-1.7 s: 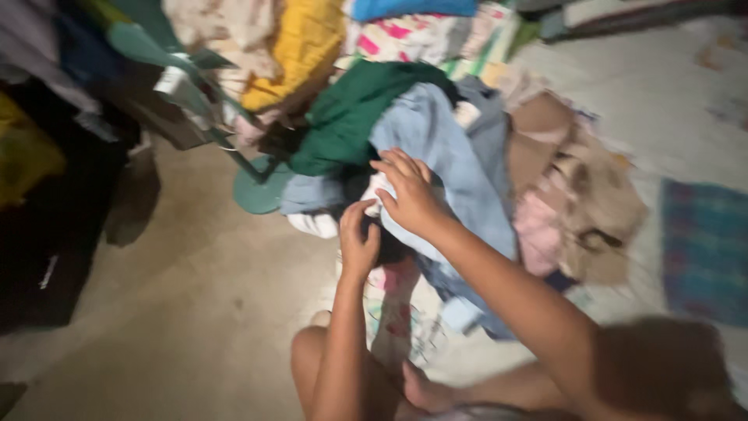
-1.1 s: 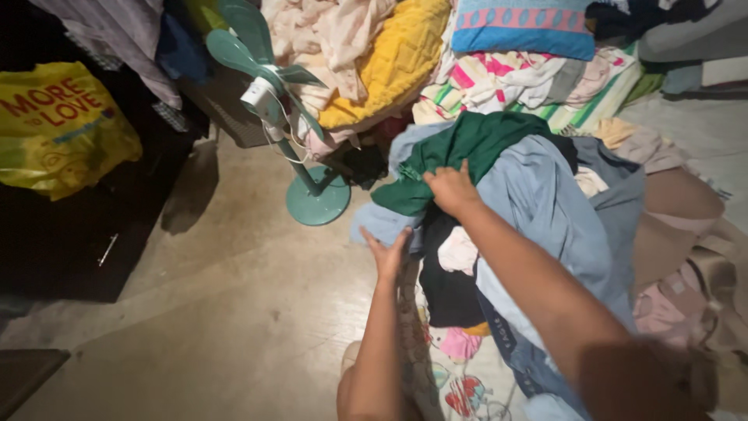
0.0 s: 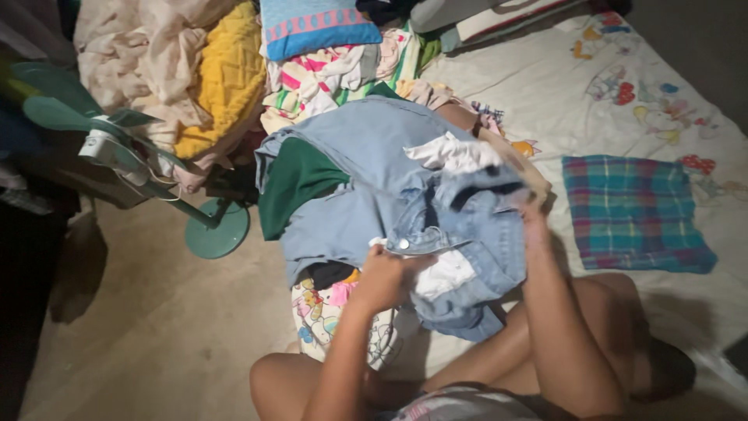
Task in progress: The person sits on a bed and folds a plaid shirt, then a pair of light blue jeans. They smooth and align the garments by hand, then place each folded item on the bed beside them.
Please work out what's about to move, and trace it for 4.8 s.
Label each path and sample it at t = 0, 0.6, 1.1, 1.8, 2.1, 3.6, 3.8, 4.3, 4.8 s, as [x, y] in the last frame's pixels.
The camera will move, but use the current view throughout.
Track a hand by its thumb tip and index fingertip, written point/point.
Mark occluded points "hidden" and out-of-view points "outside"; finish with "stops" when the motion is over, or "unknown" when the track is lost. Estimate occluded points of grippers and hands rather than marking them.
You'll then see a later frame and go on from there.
light blue jeans: [403, 210] [412, 236] [393, 214] [434, 249] [403, 244] [395, 249] [397, 255] [395, 262] [397, 246]
left hand: [406, 285]/[430, 260] [403, 211]/[386, 164] [424, 223]/[408, 186] [345, 153]/[334, 159] [367, 150]/[330, 141] [366, 212]/[363, 175] [358, 199]/[356, 181] [352, 203]/[334, 180] [380, 228]/[386, 224]
right hand: [521, 200]/[497, 198] [508, 325]/[498, 307] [435, 241]/[487, 178] [471, 240]/[474, 201] [502, 162]/[512, 148] [423, 201]/[411, 186] [424, 231]/[419, 187] [424, 246]/[413, 204] [407, 259]/[413, 233]

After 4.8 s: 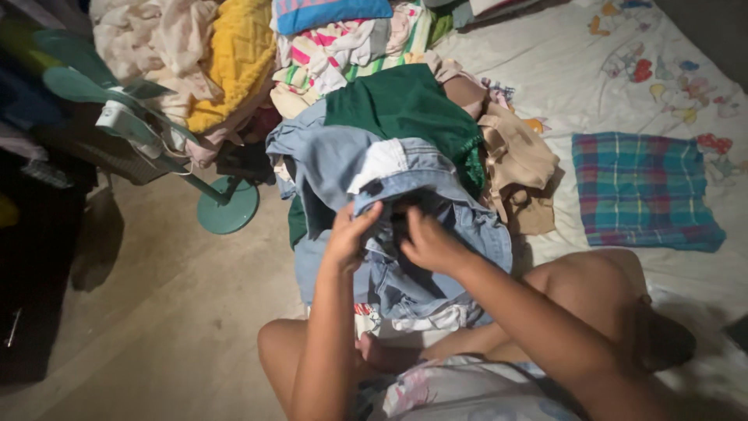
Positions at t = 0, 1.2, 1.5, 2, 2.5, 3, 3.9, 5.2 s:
light blue jeans: [392, 228] [392, 244] [391, 242] [385, 247] [378, 233] [371, 234] [385, 235] [388, 248]
left hand: [374, 210]/[380, 206] [364, 223]/[363, 218] [351, 197]/[382, 197] [356, 223]/[354, 203] [388, 206]/[370, 209] [394, 249]/[375, 227] [397, 185]/[398, 186] [366, 194]/[339, 192]
right hand: [403, 241]/[408, 215] [414, 198]/[416, 162] [404, 228]/[408, 224] [425, 211]/[412, 199] [445, 216]/[438, 207] [416, 225]/[422, 205] [427, 189]/[443, 179] [413, 238]/[408, 220]

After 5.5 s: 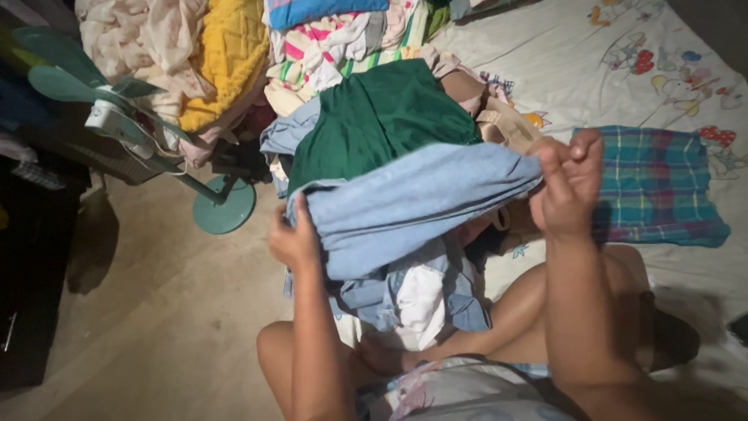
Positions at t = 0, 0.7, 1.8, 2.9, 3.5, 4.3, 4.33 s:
light blue jeans: [392, 228] [371, 259] [371, 264] [392, 255] [380, 267] [393, 232] [394, 232]
left hand: [303, 197]/[290, 208] [419, 220]/[414, 225] [416, 220]/[387, 231] [386, 185]/[374, 187] [429, 220]/[428, 218] [336, 197]/[329, 195] [336, 201]/[330, 192]
right hand: [538, 160]/[541, 156] [452, 232]/[457, 222] [418, 222]/[420, 212] [439, 174]/[442, 167] [420, 222]/[435, 191] [503, 125]/[506, 122] [489, 140]/[496, 130]

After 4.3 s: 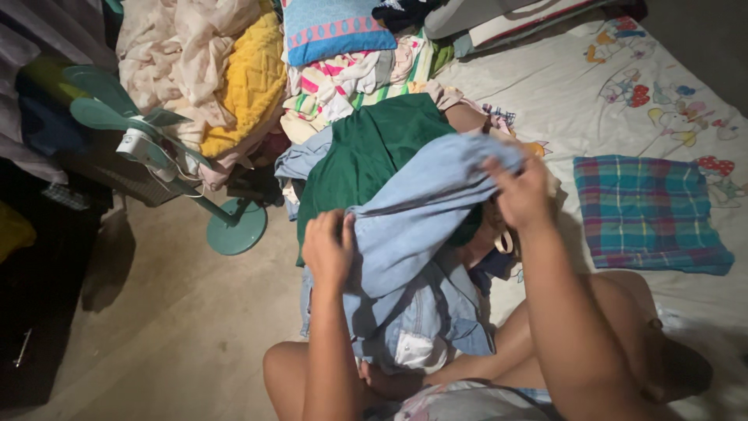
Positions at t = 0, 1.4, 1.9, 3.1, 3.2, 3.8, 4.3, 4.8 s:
light blue jeans: [400, 251] [390, 284] [396, 278] [394, 271] [394, 268] [388, 272] [386, 272] [395, 266]
left hand: [345, 221]/[339, 213] [437, 211]/[434, 202] [399, 210]/[402, 211] [422, 214]/[414, 209] [398, 203]/[393, 201] [408, 208]/[402, 212] [386, 210]/[404, 219] [404, 214]/[387, 213]
right hand: [491, 166]/[497, 156] [448, 240]/[445, 235] [461, 214]/[454, 210] [435, 229]/[444, 216] [439, 240]/[447, 235] [422, 241]/[428, 226] [424, 230]/[428, 224] [460, 193]/[448, 200]

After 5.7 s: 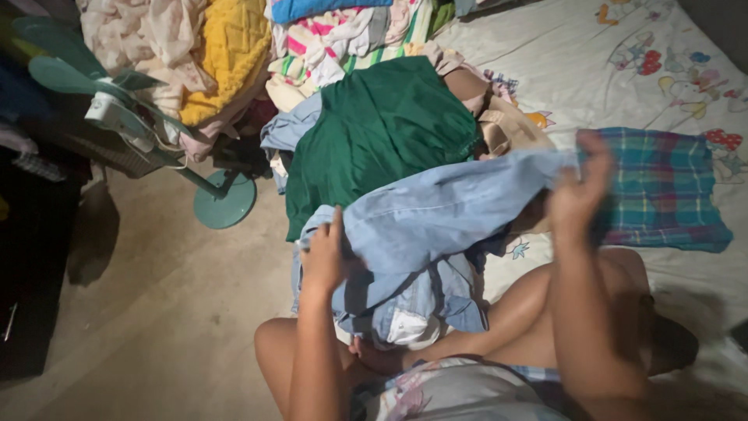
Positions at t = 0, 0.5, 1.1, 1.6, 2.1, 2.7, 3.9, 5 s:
light blue jeans: [403, 240] [383, 228] [406, 196] [416, 204] [409, 209] [409, 234] [421, 227] [388, 251]
left hand: [361, 262]/[340, 206] [382, 250]/[375, 251] [363, 207]/[386, 208] [329, 206]/[310, 193] [362, 210]/[317, 214] [336, 239]/[297, 197] [377, 224]/[365, 196] [291, 200]/[314, 200]
right hand: [558, 169]/[580, 141] [412, 193]/[415, 168] [465, 220]/[500, 165] [524, 151]/[534, 152] [473, 174]/[459, 161] [450, 174]/[449, 170] [453, 147]/[444, 128] [432, 252]/[426, 248]

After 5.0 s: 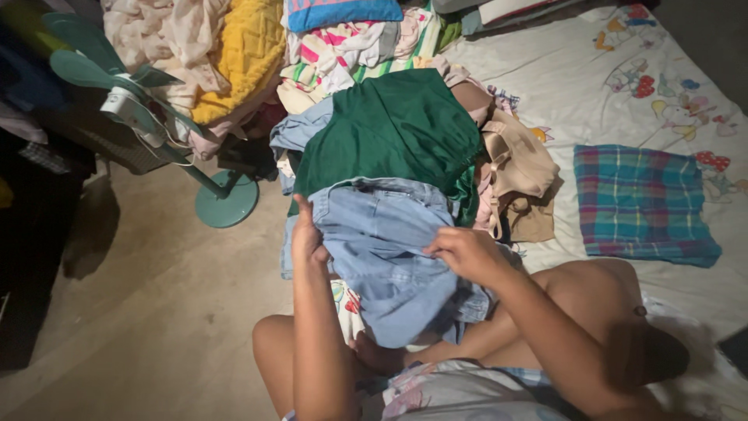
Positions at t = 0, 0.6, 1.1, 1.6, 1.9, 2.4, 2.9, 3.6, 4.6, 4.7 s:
light blue jeans: [392, 251] [391, 252] [390, 257] [403, 241] [415, 232] [416, 236] [409, 242] [402, 241] [404, 244] [404, 248]
left hand: [299, 198]/[321, 199] [397, 252]/[383, 237] [374, 247]/[357, 236] [378, 257]/[364, 227] [376, 219]/[377, 210] [443, 205]/[427, 207] [403, 192]/[407, 196] [399, 175]/[402, 183] [382, 208]/[359, 208] [368, 202]/[349, 205]
right hand: [435, 254]/[429, 250] [394, 218]/[389, 208] [384, 248]/[383, 236] [463, 193]/[470, 182] [519, 172]/[513, 171] [474, 179]/[467, 183] [418, 222]/[422, 203] [420, 234]/[415, 222] [422, 227]/[422, 212] [433, 229]/[429, 226]

